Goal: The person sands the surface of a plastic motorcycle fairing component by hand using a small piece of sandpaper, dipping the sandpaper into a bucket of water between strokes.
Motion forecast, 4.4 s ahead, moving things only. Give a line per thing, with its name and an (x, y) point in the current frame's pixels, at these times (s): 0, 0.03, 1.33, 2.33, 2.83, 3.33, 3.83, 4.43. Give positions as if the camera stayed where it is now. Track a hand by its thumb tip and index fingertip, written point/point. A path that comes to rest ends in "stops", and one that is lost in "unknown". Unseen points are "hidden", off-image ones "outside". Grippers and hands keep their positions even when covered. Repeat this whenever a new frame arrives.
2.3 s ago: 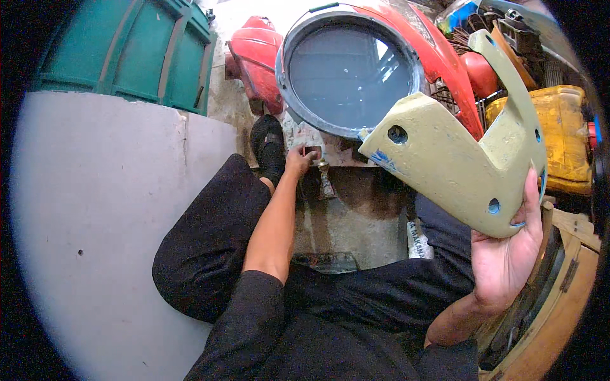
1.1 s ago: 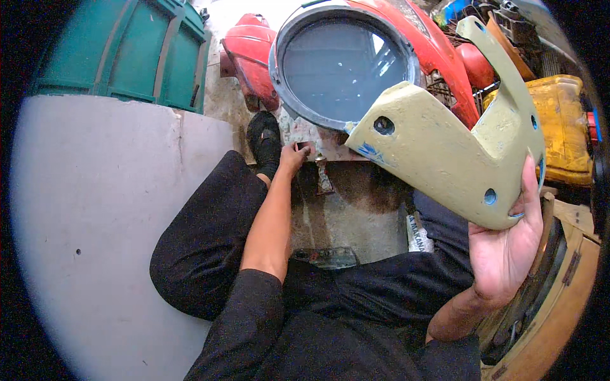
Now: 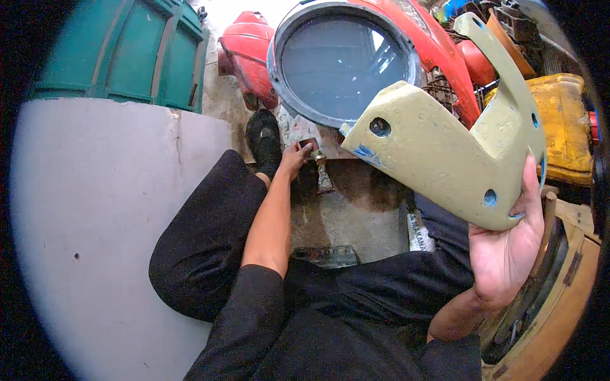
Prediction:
small reddish sandpaper piece: (308, 145) (307, 145) (307, 147) (308, 146) (308, 147) (306, 147) (282, 173) (304, 166)
left hand: (311, 143)/(307, 147) (312, 143)/(308, 146) (309, 143)/(308, 142) (309, 143)/(306, 142) (309, 144)/(308, 143) (306, 143)/(308, 146) (281, 184)/(264, 148) (307, 174)/(297, 142)

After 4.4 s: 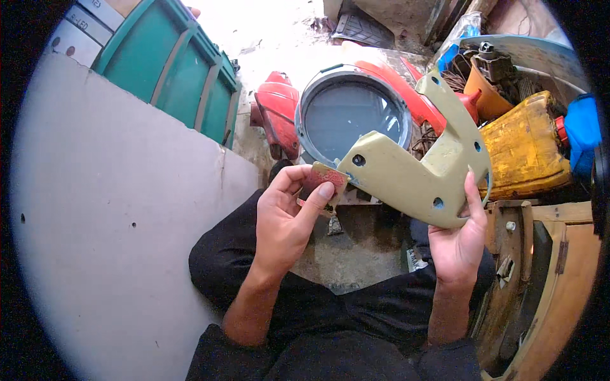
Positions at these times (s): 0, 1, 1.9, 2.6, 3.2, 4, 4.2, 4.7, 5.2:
olive-beige plastic fairing panel: (434, 178) (424, 181) (426, 181) (424, 181) (431, 177) (423, 184) (420, 187) (417, 185) (424, 185)
small reddish sandpaper piece: (326, 182) (332, 187) (317, 184) (331, 184) (323, 180) (318, 175) (323, 178) (357, 205) (319, 175)
left hand: (328, 185)/(322, 169) (331, 196)/(335, 179) (326, 188)/(329, 180) (328, 195)/(330, 176) (325, 188)/(325, 178) (320, 182)/(320, 172) (324, 185)/(324, 173) (353, 212)/(361, 207) (322, 184)/(323, 172)
right hand: (476, 178)/(461, 161) (468, 180)/(454, 162) (468, 181)/(457, 165) (463, 183)/(452, 169) (469, 183)/(461, 168) (464, 190)/(457, 171) (462, 192)/(458, 171) (457, 189)/(453, 169) (464, 187)/(455, 171)

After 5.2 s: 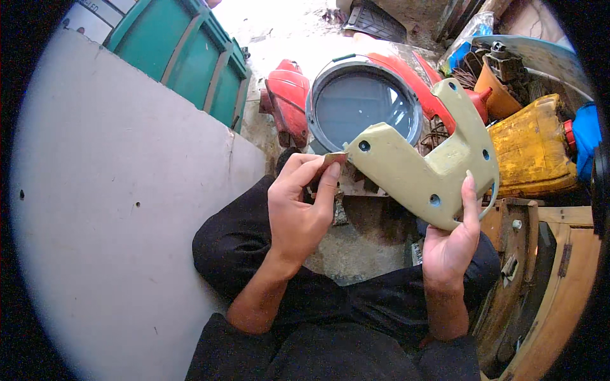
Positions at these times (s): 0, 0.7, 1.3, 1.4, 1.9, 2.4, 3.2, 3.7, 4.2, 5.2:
olive-beige plastic fairing panel: (437, 176) (433, 178) (440, 174) (438, 175) (434, 178) (439, 175) (443, 176) (453, 172) (444, 175) (444, 173)
small reddish sandpaper piece: (334, 160) (354, 172) (329, 155) (329, 155) (337, 159) (354, 178) (357, 170) (352, 176) (339, 159) (355, 180)
left hand: (336, 169)/(337, 157) (347, 183)/(354, 165) (332, 163)/(331, 152) (332, 164)/(333, 151) (339, 168)/(338, 156) (352, 185)/(360, 179) (343, 181)/(356, 157) (330, 187)/(352, 170) (336, 169)/(339, 155) (350, 188)/(358, 179)

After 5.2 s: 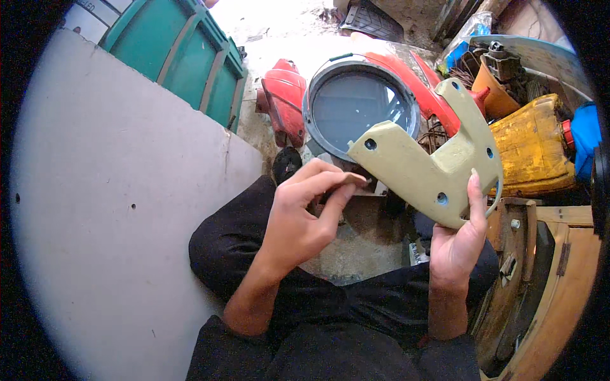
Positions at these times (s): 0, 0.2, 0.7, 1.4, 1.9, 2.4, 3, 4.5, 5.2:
olive-beige plastic fairing panel: (442, 173) (440, 175) (436, 178) (444, 174) (432, 180) (430, 183) (437, 175) (432, 176) (437, 174)
small reddish sandpaper piece: (354, 180) (339, 160) (345, 164) (334, 161) (330, 160) (345, 169) (343, 161) (334, 151) (342, 173)
left hand: (349, 189)/(357, 179) (338, 172)/(340, 156) (343, 173)/(347, 156) (335, 170)/(334, 160) (332, 169)/(332, 157) (342, 174)/(349, 168) (343, 175)/(341, 152) (332, 165)/(335, 146) (345, 175)/(353, 164)
right hand: (481, 177)/(471, 163) (477, 179)/(468, 166) (476, 184)/(465, 170) (481, 181)/(475, 167) (473, 188)/(469, 169) (472, 194)/(471, 172) (471, 184)/(460, 169) stops

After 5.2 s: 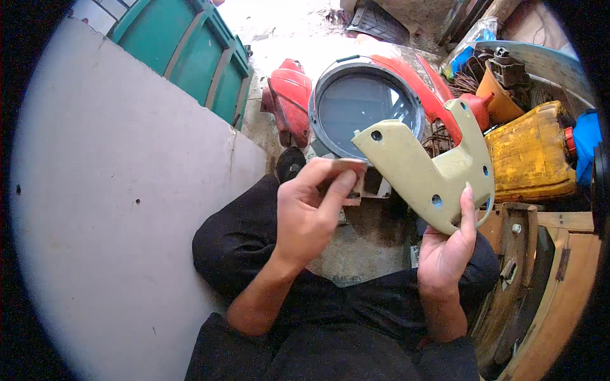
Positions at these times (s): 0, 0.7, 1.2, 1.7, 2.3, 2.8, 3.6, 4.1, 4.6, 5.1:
olive-beige plastic fairing panel: (442, 177) (436, 181) (435, 185) (429, 187) (439, 180) (432, 183) (441, 179) (435, 182) (428, 186) (421, 189)
small reddish sandpaper piece: (350, 173) (339, 152) (346, 157) (351, 167) (335, 152) (342, 158) (341, 168) (333, 155) (349, 165) (349, 180)
left hand: (352, 175)/(360, 165) (339, 164)/(337, 145) (342, 168)/(345, 149) (341, 178)/(349, 159) (329, 163)/(332, 151) (334, 168)/(341, 154) (342, 173)/(349, 166) (333, 165)/(333, 155) (339, 176)/(346, 156) (336, 196)/(345, 180)

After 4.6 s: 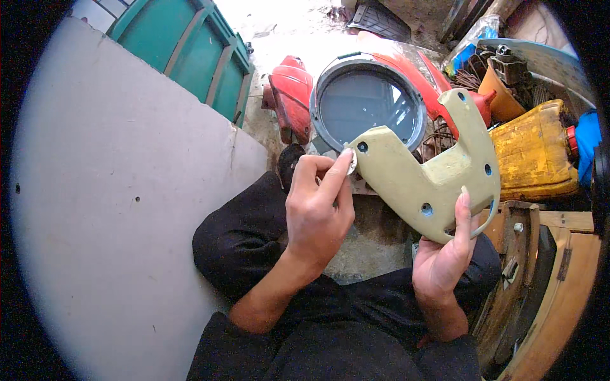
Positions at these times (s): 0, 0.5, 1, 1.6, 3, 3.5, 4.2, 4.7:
olive-beige plastic fairing panel: (430, 184) (423, 187) (453, 176) (448, 179) (443, 177) (443, 177) (446, 167) (446, 164)
small reddish sandpaper piece: (351, 162) (351, 177) (337, 160) (355, 161) (348, 159) (384, 196) (358, 171) (359, 196)
left hand: (341, 173)/(348, 153) (338, 193)/(347, 177) (325, 172)/(336, 158) (336, 175)/(357, 156) (343, 172)/(347, 152) (369, 204)/(385, 184) (360, 179)/(361, 169) (359, 200)/(355, 200)

